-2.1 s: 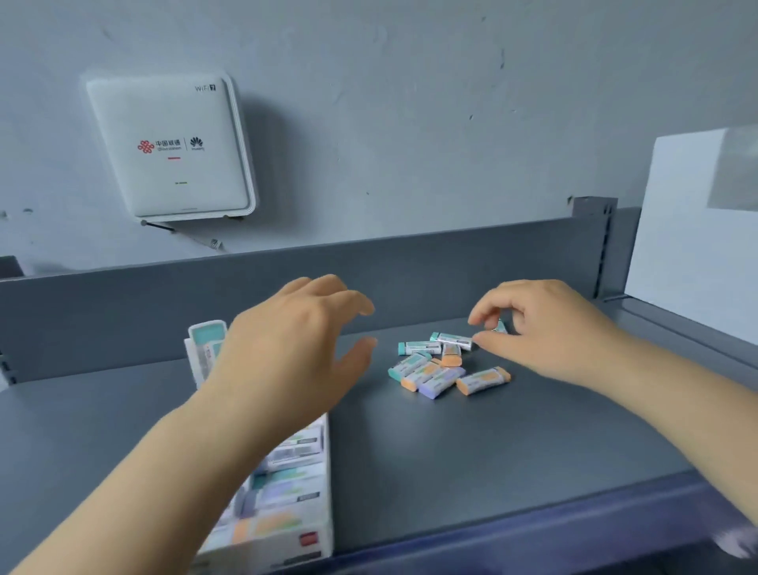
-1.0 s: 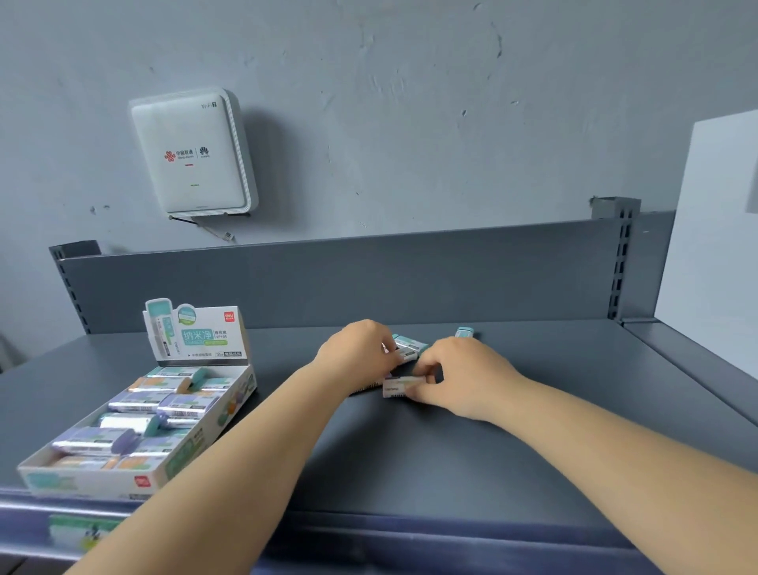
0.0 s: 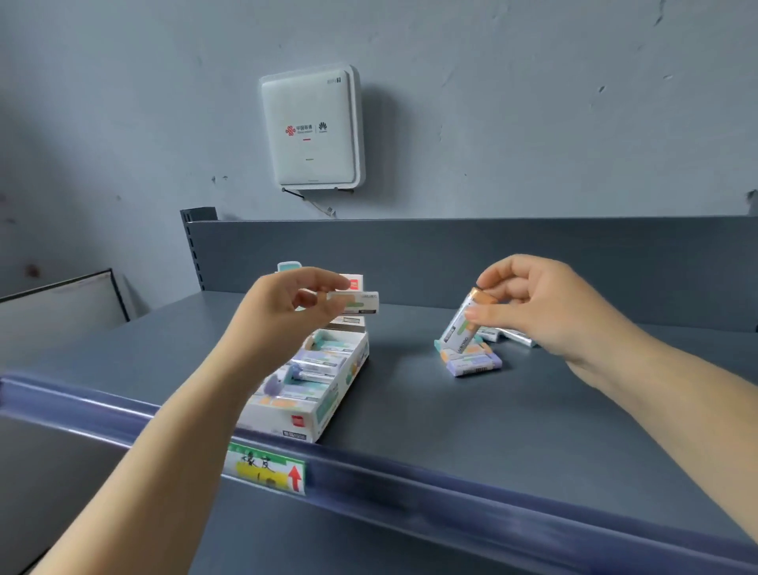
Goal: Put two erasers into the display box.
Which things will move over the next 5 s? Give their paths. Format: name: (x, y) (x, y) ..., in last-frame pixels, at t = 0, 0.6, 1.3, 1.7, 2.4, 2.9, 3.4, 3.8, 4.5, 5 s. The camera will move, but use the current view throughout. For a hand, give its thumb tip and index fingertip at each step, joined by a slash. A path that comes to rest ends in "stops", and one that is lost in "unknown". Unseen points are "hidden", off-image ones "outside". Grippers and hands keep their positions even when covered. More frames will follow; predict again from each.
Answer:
orange eraser: (467, 320) (332, 314) (322, 337) (326, 348) stops
orange eraser: (352, 302) (260, 302) (238, 311) (244, 315) (239, 323) (218, 377) (220, 385) (225, 388) stops
left hand: (346, 296)/(357, 288) (263, 290)/(262, 290) (246, 300)/(241, 301) (246, 304)/(245, 304) (231, 327)/(237, 316) (256, 312)/(255, 321) (259, 320)/(261, 328) (261, 323)/(262, 329) (456, 295)/(463, 274) (464, 335)/(451, 332)
right hand: (459, 308)/(471, 287) (319, 304)/(322, 293) (302, 335)/(299, 317) (313, 338)/(304, 340) (248, 336)/(257, 326) (216, 378)/(232, 362) (230, 375)/(227, 387) (230, 378)/(239, 377) (515, 320)/(510, 306) (515, 328)/(525, 326)

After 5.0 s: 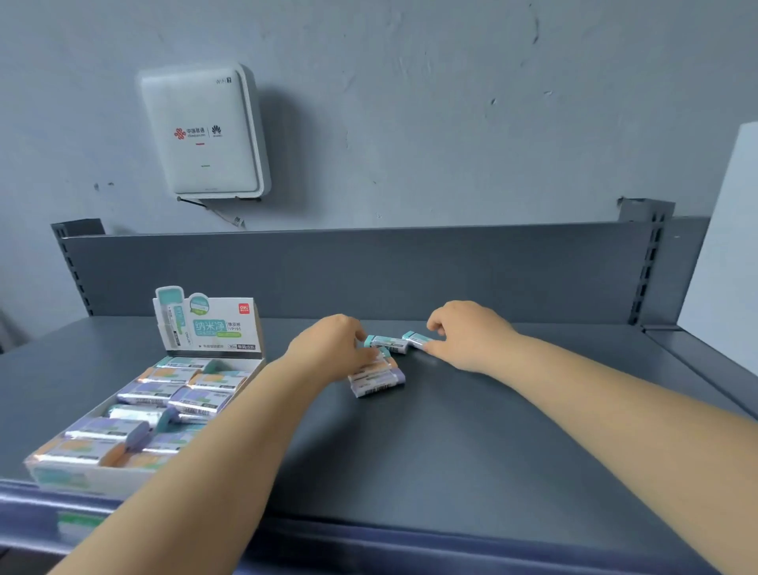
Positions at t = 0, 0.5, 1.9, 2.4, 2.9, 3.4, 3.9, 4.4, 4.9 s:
teal eraser: (418, 340) (419, 339) (207, 314) (229, 358) (225, 365) stops
teal eraser: (378, 354) (377, 355) (122, 322) (119, 345) (116, 353) (110, 354) (105, 323) (152, 387) (154, 412)
left hand: (374, 350)/(364, 346) (373, 354)/(370, 349) (135, 321)/(142, 321) (134, 342)/(134, 344) (129, 343)/(130, 347) (126, 347)/(115, 348) (115, 314)/(119, 302) (152, 360)/(149, 356) (148, 370)/(149, 376)
right hand: (422, 339)/(434, 335) (435, 337)/(434, 337) (212, 318)/(207, 309) (233, 354)/(232, 349) (231, 361)/(234, 362) (246, 356)/(243, 354) (170, 331)/(199, 335) (171, 387)/(160, 390) (172, 408)/(157, 410)

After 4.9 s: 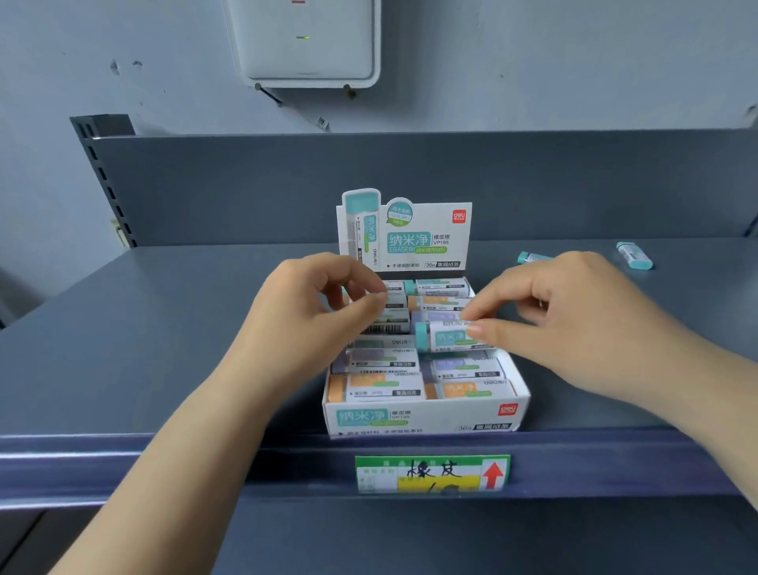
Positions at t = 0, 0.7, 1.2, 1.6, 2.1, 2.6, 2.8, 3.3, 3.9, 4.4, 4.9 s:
teal eraser: (534, 257) (534, 257) (534, 257) (534, 257) (534, 257) (534, 257) (534, 257) (533, 267) (554, 266) (622, 209) (401, 270)
teal eraser: (634, 255) (634, 255) (634, 255) (634, 255) (634, 255) (634, 255) (634, 255) (638, 263) (631, 267) (732, 218) (508, 280)
left hand: (382, 292)/(390, 299) (431, 329)/(433, 341) (423, 328)/(429, 343) (423, 314)/(435, 326) (523, 250)/(522, 244) (646, 271)/(616, 238) (603, 261)/(589, 240) (543, 267)/(543, 266) (569, 269)/(565, 258) (637, 201)/(666, 189) (402, 269)/(415, 252)
right hand: (457, 330)/(457, 333) (471, 327)/(443, 339) (482, 324)/(448, 346) (489, 307)/(457, 320) (607, 267)/(577, 263) (714, 273)/(696, 254) (699, 272)/(675, 253) (656, 259)/(659, 277) (655, 278)/(647, 273) (752, 211)/(756, 210) (513, 286)/(511, 268)

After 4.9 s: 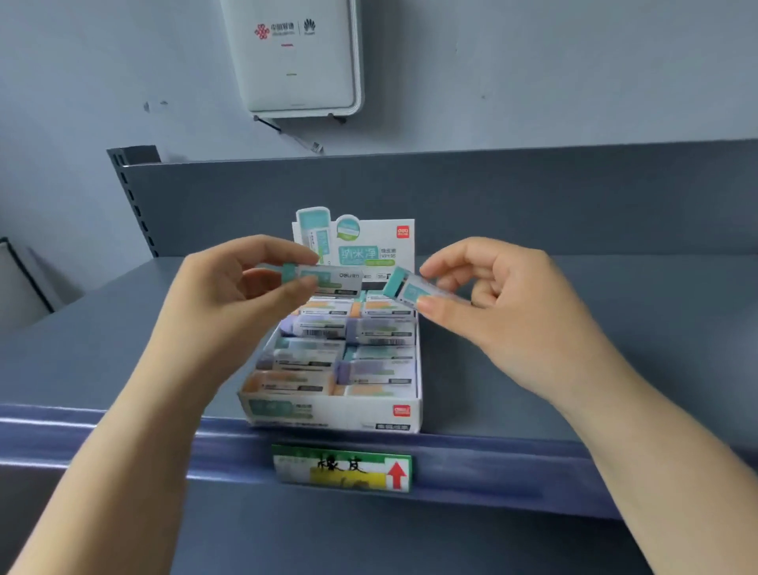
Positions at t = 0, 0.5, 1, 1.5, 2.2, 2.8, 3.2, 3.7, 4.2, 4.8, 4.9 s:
teal eraser: (322, 280) (303, 310) (308, 329) (316, 341) (304, 337) stops
teal eraser: (420, 292) (375, 316) (382, 336) (372, 343) stops
orange eraser: (532, 304) (532, 304) (532, 304) (532, 304) (532, 304) (532, 304) (532, 304) (533, 305) (540, 305) (510, 229) (463, 222)
purple eraser: (551, 317) (551, 317) (551, 317) (551, 317) (551, 317) (551, 317) (551, 317) (551, 321) (557, 331) (580, 283) (571, 267)
left hand: (319, 279)/(324, 263) (297, 306)/(294, 294) (298, 323)/(299, 322) (295, 327)/(306, 333) (297, 322)/(304, 326) (378, 274)/(388, 250) (515, 281)/(532, 253) (512, 301)/(509, 304) (552, 301)/(520, 305) (513, 221)/(498, 230) (465, 212)/(459, 218)
right hand: (414, 297)/(412, 279) (358, 308)/(358, 308) (364, 325)/(368, 317) (356, 332)/(357, 321) (364, 321)/(357, 324) (548, 288)/(542, 276) (568, 316)/(568, 301) (557, 320)/(555, 322) (562, 331)/(563, 331) (582, 267)/(583, 266) (573, 247)/(577, 245)

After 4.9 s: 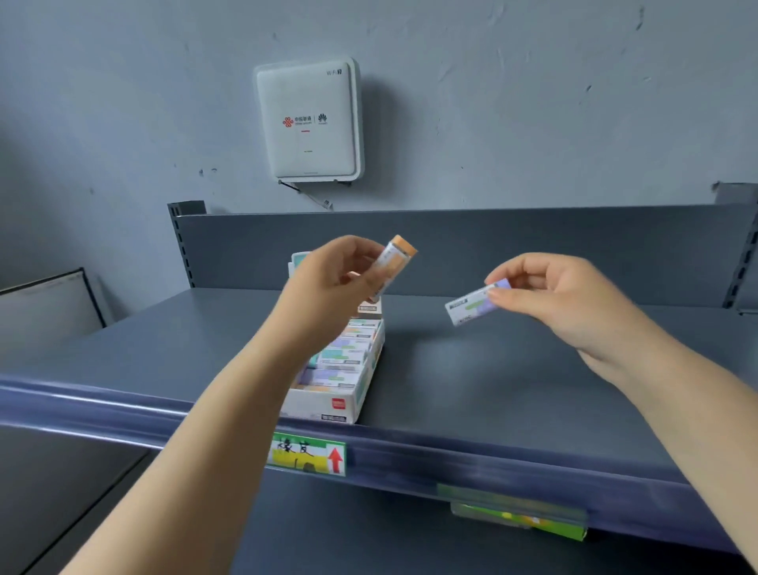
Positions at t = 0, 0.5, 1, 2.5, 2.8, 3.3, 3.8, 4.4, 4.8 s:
orange eraser: (388, 266) (277, 289) (300, 304) (311, 317) (331, 372) (331, 391) stops
purple eraser: (478, 302) (316, 363) (303, 378) (318, 369) (316, 368) stops
left hand: (395, 259)/(394, 263) (277, 283)/(287, 274) (291, 303)/(304, 294) (298, 313)/(300, 310) (317, 370)/(314, 362) (305, 380)/(308, 377) (301, 377)/(312, 376) (325, 343)/(339, 346) (318, 318)/(339, 307)
right hand: (483, 288)/(483, 286) (329, 356)/(331, 355) (318, 377)/(314, 373) (311, 375)/(315, 353) (310, 373)/(318, 354) (320, 379)/(316, 382) (317, 376)/(322, 384) (345, 341)/(343, 343) (357, 328)/(352, 322)

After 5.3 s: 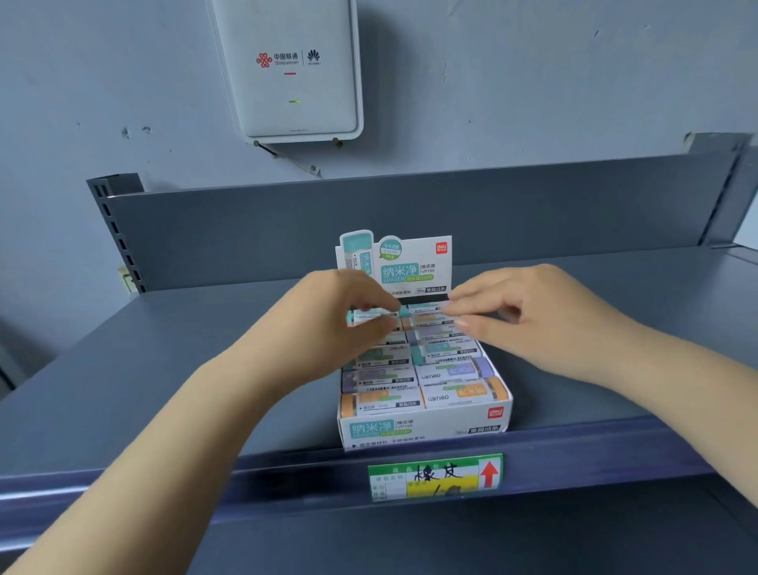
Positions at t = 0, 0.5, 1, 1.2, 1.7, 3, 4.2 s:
purple eraser: (454, 371) (454, 371) (454, 371) (454, 371) (454, 371) (465, 371) (427, 327)
left hand: (396, 319)/(406, 305) (391, 371)/(398, 356) (363, 376)/(377, 370) (367, 377)/(379, 370) (407, 369)/(414, 360) (474, 395)/(461, 366) (435, 318)/(442, 315)
right hand: (450, 321)/(430, 313) (459, 395)/(446, 384) (382, 369)/(364, 363) (384, 370)/(366, 370) (471, 373)/(455, 359) (463, 389)/(476, 371) (472, 389)/(461, 380)

